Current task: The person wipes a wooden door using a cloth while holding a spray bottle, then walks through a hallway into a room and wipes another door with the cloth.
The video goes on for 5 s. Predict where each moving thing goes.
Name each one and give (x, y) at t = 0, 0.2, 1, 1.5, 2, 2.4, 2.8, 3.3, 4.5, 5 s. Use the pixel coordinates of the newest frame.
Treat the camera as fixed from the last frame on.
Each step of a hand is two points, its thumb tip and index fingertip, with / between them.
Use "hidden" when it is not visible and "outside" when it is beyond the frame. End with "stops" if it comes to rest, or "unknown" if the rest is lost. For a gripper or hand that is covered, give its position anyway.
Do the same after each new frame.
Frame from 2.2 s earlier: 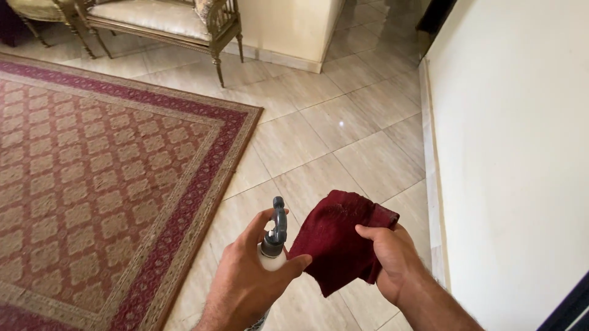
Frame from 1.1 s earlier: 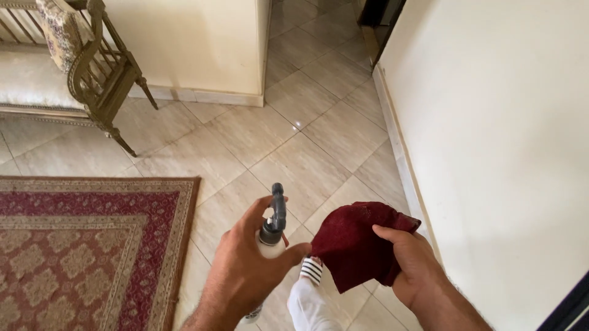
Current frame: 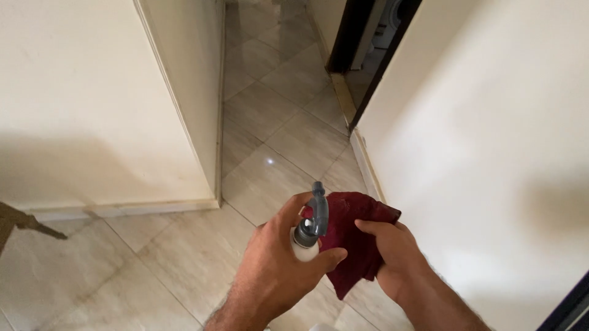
white spray bottle with grey trigger: (305, 247) (297, 157) (321, 6) outside outside outside outside outside outside outside
dark red cleaning cloth: (352, 239) (345, 179) (345, 23) outside outside outside outside outside outside outside
left hand: (346, 252)/(316, 198) (328, 157)/(299, 125) outside outside outside outside outside outside outside outside
right hand: (360, 219)/(357, 218) (352, 159)/(352, 161) (353, 6)/(350, 13) outside outside outside outside outside outside outside

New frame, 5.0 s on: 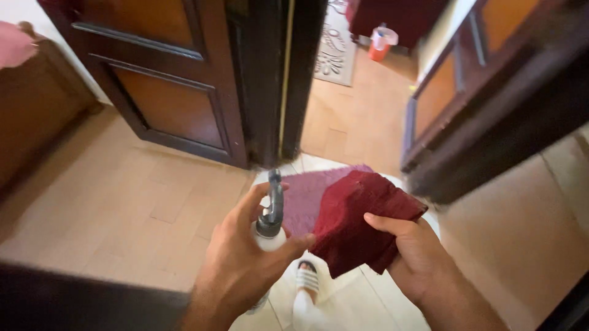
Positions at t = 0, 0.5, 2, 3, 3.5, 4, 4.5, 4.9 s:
white spray bottle with grey trigger: (269, 241) (230, 99) outside outside outside outside outside outside
dark red cleaning cloth: (363, 221) (303, 78) (87, 79) (33, 43) outside outside outside outside
left hand: (311, 237)/(283, 188) (262, 88)/(234, 71) outside outside outside outside outside outside
right hand: (371, 216)/(366, 196) (309, 66)/(301, 62) (70, 46)/(79, 53) (41, 28)/(44, 28) outside outside outside outside

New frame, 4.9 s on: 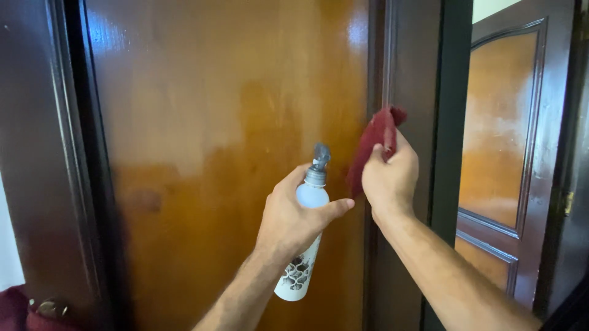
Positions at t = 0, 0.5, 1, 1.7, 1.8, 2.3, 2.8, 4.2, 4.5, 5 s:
white spray bottle with grey trigger: (306, 221) (276, 213) (264, 198) (212, 213) (193, 210) (134, 237) (126, 244) (181, 228) (169, 230) (136, 253)
dark red cleaning cloth: (375, 145) (314, 141) (351, 123) (368, 113) (343, 105) (255, 102) (185, 108) (230, 117) (415, 90) (312, 59)
left hand: (351, 204)/(323, 177) (313, 193)/(283, 162) (293, 178)/(271, 163) (245, 189)/(228, 172) (224, 187)/(209, 168) (160, 210)/(158, 185) (152, 214)/(150, 193) (214, 200)/(197, 182) (203, 202)/(188, 181) (165, 225)/(160, 201)
right hand: (377, 144)/(379, 123) (275, 179)/(286, 132) (309, 140)/(329, 104) (326, 127)/(346, 88) (300, 129)/(317, 85) (244, 139)/(229, 80) (176, 150)/(158, 100) (219, 156)/(208, 100) (358, 102)/(389, 48) (256, 86)/(269, 21)

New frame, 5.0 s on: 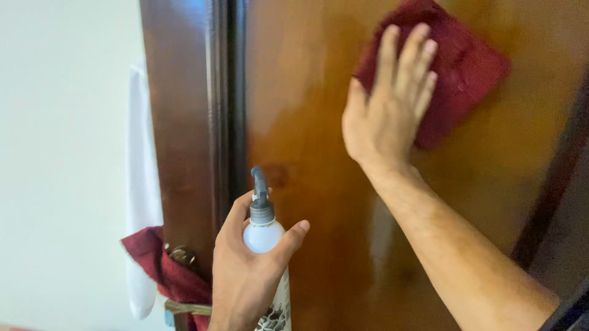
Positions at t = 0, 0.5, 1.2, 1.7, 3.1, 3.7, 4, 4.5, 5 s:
white spray bottle with grey trigger: (265, 249) (150, 287) (177, 300) (221, 290) (315, 281) (328, 289) (328, 291) (328, 292) (297, 298)
dark red cleaning cloth: (434, 72) (216, 121) (250, 146) (372, 183) (416, 175) (392, 233) (404, 201) (393, 227) (350, 207)
left hand: (304, 222)/(268, 196) (180, 257)/(165, 225) (213, 272)/(179, 256) (253, 270)/(225, 252) (340, 267)/(311, 249) (354, 280)/(324, 258) (354, 283)/(322, 262) (353, 284)/(322, 263) (323, 279)/(288, 266)
right hand: (356, 85)/(397, 28) (181, 159)/(178, 106) (222, 168)/(230, 126) (346, 181)/(365, 164) (393, 165)/(398, 157) (375, 238)/(385, 218) (385, 203)/(395, 188) (372, 233)/(384, 213) (319, 228)/(333, 193)

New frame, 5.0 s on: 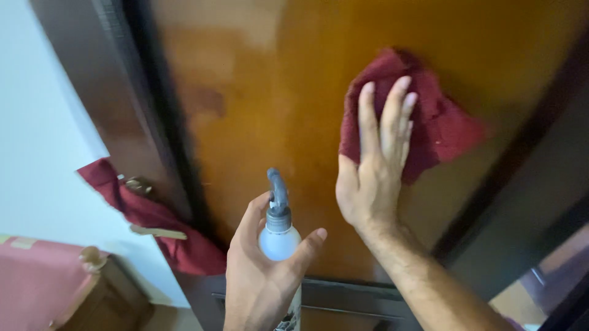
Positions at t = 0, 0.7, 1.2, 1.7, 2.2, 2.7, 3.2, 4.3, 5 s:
white spray bottle with grey trigger: (280, 248) (124, 280) (185, 277) (294, 266) (304, 267) (218, 269) (112, 281) (247, 270) (337, 299)
dark red cleaning cloth: (407, 116) (196, 141) (270, 138) (455, 161) (478, 168) (309, 164) (201, 167) (363, 203) (458, 214)
left hand: (323, 232)/(284, 201) (159, 259)/(125, 225) (220, 264)/(195, 225) (333, 264)/(305, 218) (343, 261)/(309, 223) (255, 251)/(223, 220) (142, 259)/(121, 223) (282, 253)/(252, 216) (380, 299)/(344, 258)
right hand: (346, 150)/(370, 87) (174, 173)/(154, 126) (249, 173)/(251, 122) (406, 173)/(446, 129) (424, 173)/(475, 140) (282, 195)/(280, 147) (182, 200)/(168, 157) (336, 225)/(345, 186) (430, 225)/(456, 190)

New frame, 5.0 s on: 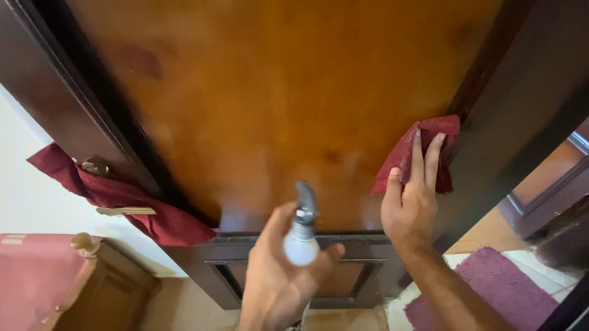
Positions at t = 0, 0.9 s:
white spray bottle with grey trigger: (301, 251) (180, 252)
dark red cleaning cloth: (421, 156) (327, 173)
left hand: (340, 246)/(308, 213) (206, 244)/(195, 215)
right hand: (394, 171)/(418, 133) (310, 177)/(337, 153)

